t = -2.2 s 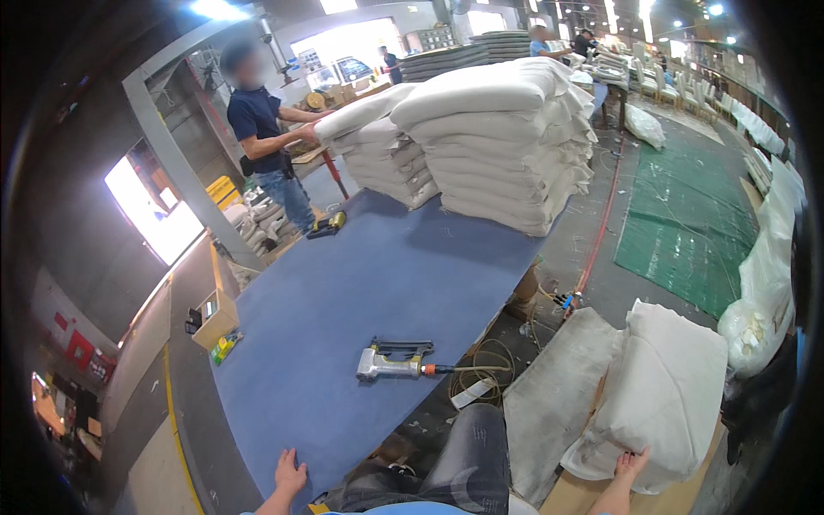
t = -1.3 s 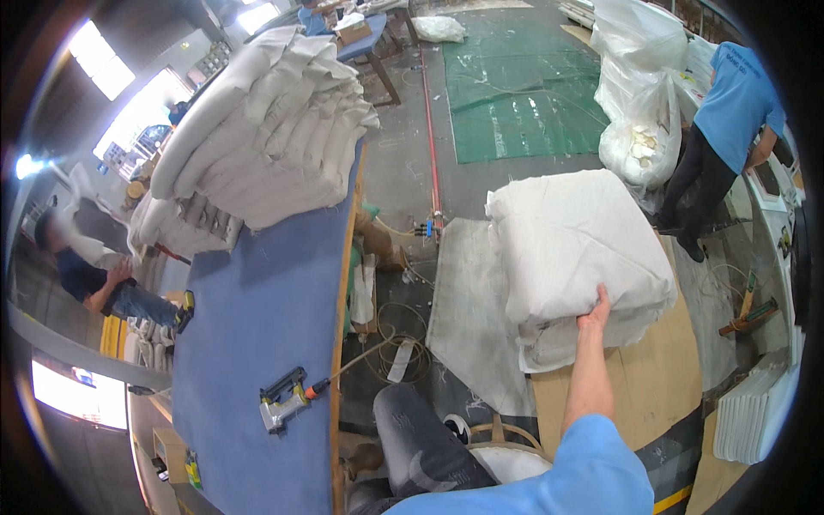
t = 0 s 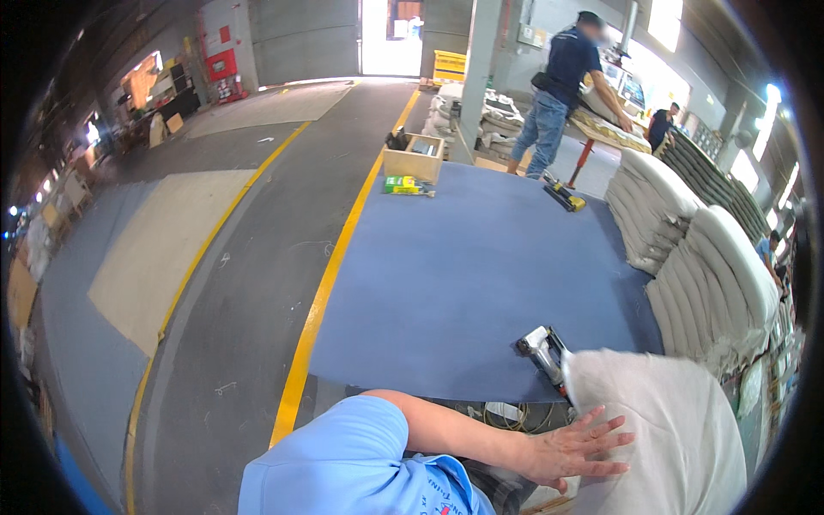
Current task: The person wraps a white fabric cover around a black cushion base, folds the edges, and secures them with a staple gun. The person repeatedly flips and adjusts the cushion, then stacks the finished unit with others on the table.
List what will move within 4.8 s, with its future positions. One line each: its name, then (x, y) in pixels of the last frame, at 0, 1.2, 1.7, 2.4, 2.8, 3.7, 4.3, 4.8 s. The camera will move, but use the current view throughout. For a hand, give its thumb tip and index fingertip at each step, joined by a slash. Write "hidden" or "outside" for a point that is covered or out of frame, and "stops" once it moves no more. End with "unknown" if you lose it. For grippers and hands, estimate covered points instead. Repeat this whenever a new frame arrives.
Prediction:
white fabric-covered cushion with black base: (657, 438) (491, 286) (486, 291) (476, 343) (463, 363) (455, 301) (436, 318) (438, 314)
silver pneumatic staple gun: (546, 353) (561, 360) (591, 374) hidden hidden (590, 353) stops
left hand: (560, 489)/(625, 462) (414, 332)/(399, 275) (403, 333)/(392, 276) (378, 363)/(365, 314) (344, 364)/(337, 326) (323, 266)/(315, 271) (358, 278)/(350, 285) (320, 364)/(326, 365)
right hand: (671, 501)/(659, 492) (540, 367)/(550, 357) (557, 349)/(565, 338) (600, 314)/(604, 304) (602, 344)/(605, 334) (588, 338)/(586, 327) (526, 310)/(522, 306) (528, 400)/(522, 401)

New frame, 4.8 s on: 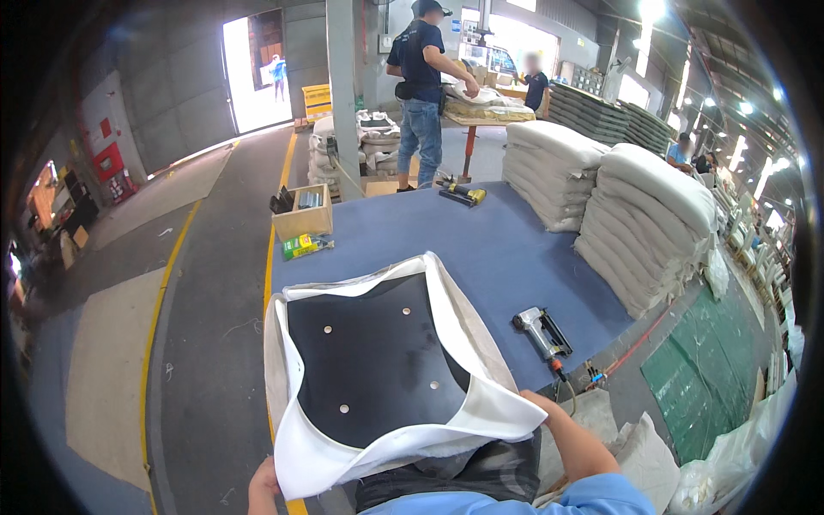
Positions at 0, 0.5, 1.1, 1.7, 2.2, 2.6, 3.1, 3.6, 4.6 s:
left hand: (295, 453)/(301, 452) (284, 458)/(291, 454) (292, 464)/(304, 455) (297, 465)/(309, 455) (321, 464)/(342, 456) (330, 464)/(350, 456) (344, 462)/(360, 454) (346, 461)/(361, 453) (352, 460)/(364, 453)
right hand: (501, 403)/(496, 406) (515, 405)/(507, 404) (516, 387)/(507, 396) (506, 413)/(496, 411) (486, 423)/(473, 424) (446, 453)/(439, 458) (408, 453)/(400, 460) (416, 441)/(404, 454) (415, 434)/(401, 447)

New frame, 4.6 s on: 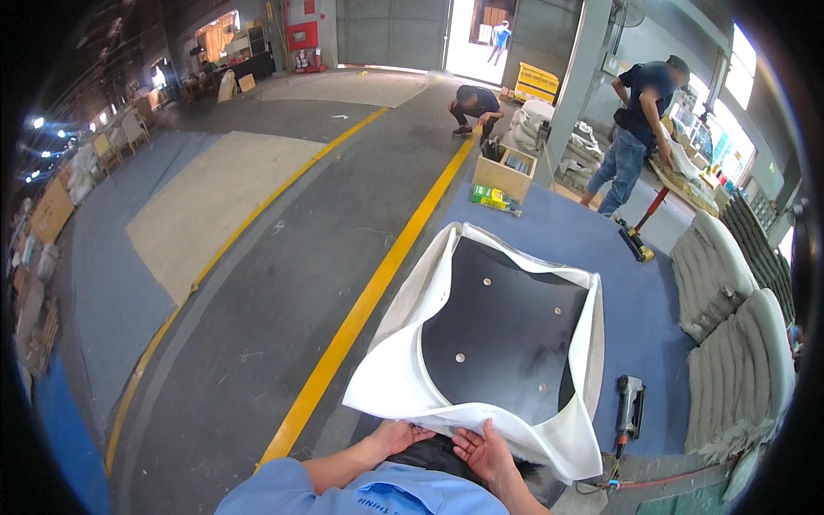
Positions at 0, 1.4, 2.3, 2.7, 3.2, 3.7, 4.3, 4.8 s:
left hand: (418, 405)/(432, 406) (400, 410)/(412, 414) (355, 369)/(367, 368) (359, 378)/(373, 382) (361, 378)/(376, 384) (360, 378)/(376, 384) (361, 380)/(377, 386) (355, 381)/(367, 385)
right hand: (490, 419)/(468, 422) (527, 466)/(512, 458) (575, 449)/(573, 440) unknown

